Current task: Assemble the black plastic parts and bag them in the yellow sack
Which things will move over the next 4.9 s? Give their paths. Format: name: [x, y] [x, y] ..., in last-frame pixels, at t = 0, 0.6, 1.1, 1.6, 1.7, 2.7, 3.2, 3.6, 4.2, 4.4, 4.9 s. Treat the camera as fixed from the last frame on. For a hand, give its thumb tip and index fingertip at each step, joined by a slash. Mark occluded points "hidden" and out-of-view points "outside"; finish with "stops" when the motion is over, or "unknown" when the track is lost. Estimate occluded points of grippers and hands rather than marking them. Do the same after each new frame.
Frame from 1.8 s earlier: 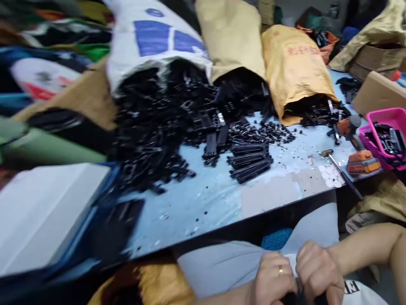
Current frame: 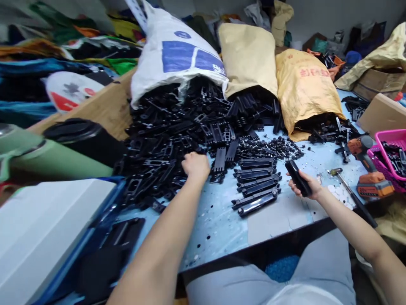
flat black plastic plate: [298, 178] [296, 205] [298, 203] [298, 202] [298, 201] [296, 199] [286, 213] [288, 215] [292, 212] stops
short black plastic link: hidden hidden [269, 220] [280, 211] [280, 206] [285, 201] [288, 229] [289, 228] [290, 223] stops
right hand: [298, 172]/[288, 178] [295, 213]/[295, 197] [295, 210]/[298, 196] [296, 209]/[298, 196] [296, 207]/[296, 196] [292, 208]/[286, 189] [286, 221]/[283, 212] [292, 223]/[289, 212] [305, 216]/[301, 208] stops

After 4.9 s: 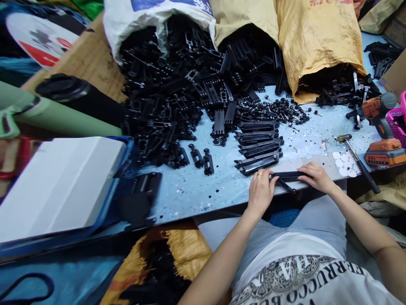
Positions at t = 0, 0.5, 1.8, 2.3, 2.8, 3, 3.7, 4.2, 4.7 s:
flat black plastic plate: [287, 175] [289, 173] [280, 176] [280, 175] [281, 172] [281, 172] [287, 175] [277, 177] [274, 182]
short black plastic link: [285, 186] [286, 184] [276, 187] [276, 186] [279, 186] [279, 186] hidden hidden hidden
long black plastic arm: hidden hidden hidden hidden [343, 93] [349, 135] [339, 154] [307, 183] [302, 186]
left hand: [276, 176]/[275, 174] [276, 174]/[276, 178] [264, 177]/[263, 178] [263, 180]/[259, 177] [262, 176]/[254, 168] [279, 171]/[274, 158] [291, 175]/[293, 168] [298, 180]/[294, 169] [296, 188]/[290, 172]
right hand: [300, 178]/[296, 172] [300, 177]/[295, 170] [319, 133]/[317, 128] [330, 102]/[334, 99] [339, 104]/[338, 96] [328, 125]/[323, 115] [309, 161]/[308, 155] [304, 184]/[307, 179] [302, 183]/[303, 181]

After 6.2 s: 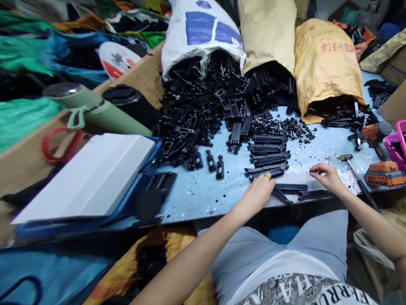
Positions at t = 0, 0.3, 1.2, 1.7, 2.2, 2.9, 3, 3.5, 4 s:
flat black plastic plate: [290, 187] [292, 184] [294, 187] [297, 187] [296, 196] [302, 283] [306, 253] [270, 190] [262, 189]
long black plastic arm: [317, 196] [317, 196] [319, 188] [320, 192] [320, 203] outside [341, 297] hidden hidden
left hand: [267, 183]/[272, 187] [273, 182]/[276, 185] [305, 196]/[303, 183] [303, 194]/[300, 181] [293, 191]/[288, 193] [283, 304]/[312, 258] [294, 281]/[306, 229] [283, 200]/[278, 182] [285, 145]/[273, 136]
right hand: [311, 172]/[310, 171] [308, 179]/[307, 179] [310, 195]/[304, 184] [313, 192]/[313, 178] [311, 203]/[321, 192] [293, 258]/[289, 233] [296, 209]/[288, 195] [365, 147]/[381, 139] [362, 142]/[368, 145]

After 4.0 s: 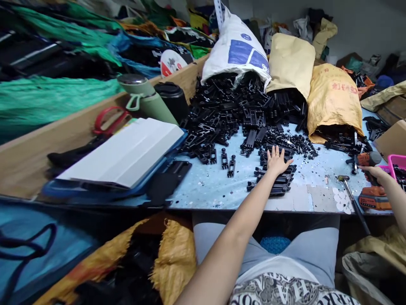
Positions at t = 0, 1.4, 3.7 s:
orange and grey cordless drill: [373, 176] [281, 135] hidden
left hand: [294, 159]/[283, 149] [299, 167]/[289, 155] unknown
right hand: [359, 167]/[364, 170] [272, 149]/[276, 146] unknown

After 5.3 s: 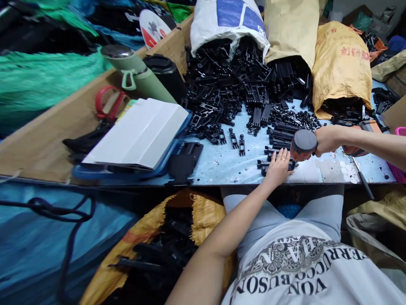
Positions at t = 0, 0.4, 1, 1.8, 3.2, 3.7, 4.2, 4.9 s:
orange and grey cordless drill: [330, 141] [336, 156] [370, 146] stops
flat black plastic plate: [278, 170] [278, 170] [281, 162] [279, 165] [282, 160] hidden hidden hidden
bunch of black plastic assemblies: [281, 150] [281, 150] [281, 150] [281, 150] [283, 146] [274, 174] [164, 265] [172, 257]
left hand: [293, 171]/[291, 155] [292, 171]/[290, 153] [291, 164]/[290, 161] [265, 164]/[262, 162] [277, 152]/[278, 156] [273, 174]/[266, 170] [166, 248]/[109, 266] [174, 249]/[162, 238]
right hand: [317, 157]/[318, 154] [325, 167]/[322, 162] [361, 139]/[363, 140] [328, 149]/[328, 144] [279, 138]/[279, 131] [279, 170]/[275, 158] [180, 271]/[179, 242] [223, 248]/[229, 243]

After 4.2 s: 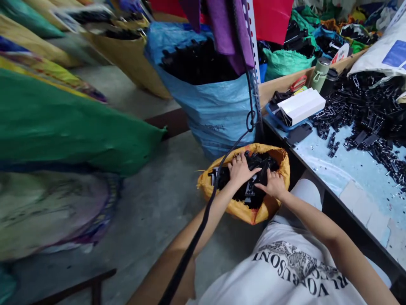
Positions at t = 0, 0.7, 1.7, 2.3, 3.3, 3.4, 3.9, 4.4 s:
handful of black plastic links: hidden hidden [321, 106] [326, 134] [337, 138] [335, 141] stops
flat black plastic plate: hidden hidden hidden [372, 139] [384, 208] [383, 210] [390, 209] [389, 215]
short black plastic link: hidden hidden hidden hidden hidden hidden [375, 191] [365, 179]
left hand: [261, 166]/[242, 152] [261, 171]/[262, 160] [335, 100]/[322, 95] [359, 133]/[347, 125] [342, 146]/[341, 142] [344, 160]/[345, 159] [373, 189]/[368, 191] [368, 182]/[362, 177]
right hand: [257, 184]/[264, 169] [280, 197]/[283, 198] [332, 219]/[329, 218] [366, 146]/[367, 144] [386, 219]/[385, 212] [384, 218]/[386, 210] [393, 199]/[390, 191] [385, 221]/[383, 210]

